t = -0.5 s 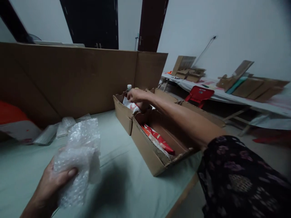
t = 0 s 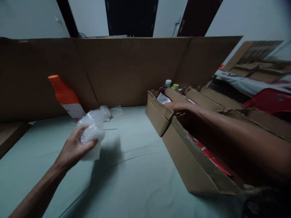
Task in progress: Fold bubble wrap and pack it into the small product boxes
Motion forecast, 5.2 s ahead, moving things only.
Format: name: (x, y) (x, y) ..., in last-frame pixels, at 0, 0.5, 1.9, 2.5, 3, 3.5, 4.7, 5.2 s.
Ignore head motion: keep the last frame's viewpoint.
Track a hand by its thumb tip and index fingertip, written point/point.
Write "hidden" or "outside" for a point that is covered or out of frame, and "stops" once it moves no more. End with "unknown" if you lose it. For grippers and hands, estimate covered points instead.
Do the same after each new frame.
cardboard box with red snack packets: (202, 159) (202, 159) (202, 159) (202, 159) (202, 159) (202, 159) (83, 174) (82, 158)
bunch of bubble wrap pieces: (92, 133) (97, 114) (99, 115) stops
left hand: (95, 137)/(91, 127) (100, 117)/(96, 111) (98, 120)/(94, 113) (110, 172)/(111, 159) outside unknown

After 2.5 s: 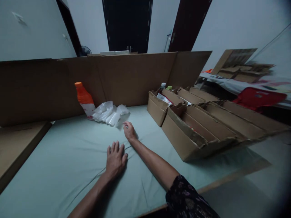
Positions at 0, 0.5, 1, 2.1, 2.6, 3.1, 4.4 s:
cardboard box with red snack packets: (191, 132) (191, 132) (191, 132) (106, 154) (103, 144) (103, 145) (104, 132)
bubble wrap sheet: hidden hidden hidden hidden hidden (136, 111) (137, 150)
left hand: (124, 155)/(123, 146) (176, 210)/(162, 177) unknown
right hand: (124, 126)/(121, 124) (125, 126)/(125, 124) (167, 123)/(168, 114) (137, 159)/(130, 147) (135, 121)/(132, 120) (139, 110)/(139, 109) (140, 158)/(136, 149)

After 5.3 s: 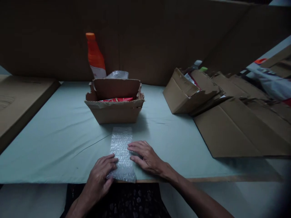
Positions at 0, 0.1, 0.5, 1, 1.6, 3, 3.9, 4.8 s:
cardboard box with red snack packets: (116, 103) (116, 103) (116, 103) (116, 103) (116, 103) (116, 103) (120, 104) (138, 102)
bubble wrap sheet: (122, 153) (121, 153) (119, 150) (117, 148) (116, 149) (127, 151) (115, 108) (134, 107)
left hand: (109, 172)/(117, 169) (108, 171)/(116, 169) (111, 162)/(111, 149) (109, 168)/(111, 154) (110, 161)/(112, 151) (98, 118)/(96, 104) (100, 116)/(104, 112) (114, 116)/(109, 107)
right hand: (129, 159)/(125, 152) (130, 158)/(125, 151) (134, 161)/(131, 147) (124, 165)/(119, 163) (123, 164)/(119, 160) (132, 148)/(132, 148) (121, 104)/(123, 109) (147, 113)/(149, 111)

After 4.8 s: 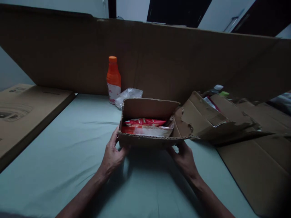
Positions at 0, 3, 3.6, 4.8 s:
cardboard box with white snack packets: (207, 117) (207, 117) (189, 145) (119, 124)
left hand: (127, 143)/(121, 130) (99, 150)/(96, 142) (103, 154)/(100, 146) (113, 142)/(103, 134)
right hand: (164, 143)/(165, 139) (182, 119)/(184, 109) (221, 167)/(216, 165) (157, 134)/(148, 128)

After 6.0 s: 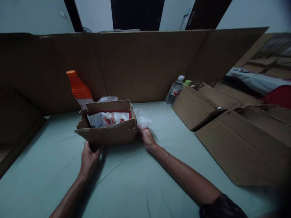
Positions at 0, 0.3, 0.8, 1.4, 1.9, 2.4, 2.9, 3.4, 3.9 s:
bubble wrap sheet: (143, 119) (150, 122) (146, 155) (147, 169) (138, 204) (140, 173) (143, 176) (141, 172) (147, 172)
left hand: (103, 144)/(95, 141) (99, 150)/(89, 142) (110, 190)/(110, 176) (125, 190)/(125, 176) (130, 189)/(119, 164) (139, 201)/(138, 191) (141, 208)/(130, 184) outside/(177, 191) outside
right hand: (137, 125)/(134, 125) (148, 129)/(145, 130) (144, 180)/(138, 174) (150, 153)/(149, 144) (144, 166)/(143, 163) (142, 135)/(142, 133) (139, 151)/(138, 149) (161, 118)/(157, 121) (170, 122)/(163, 121)

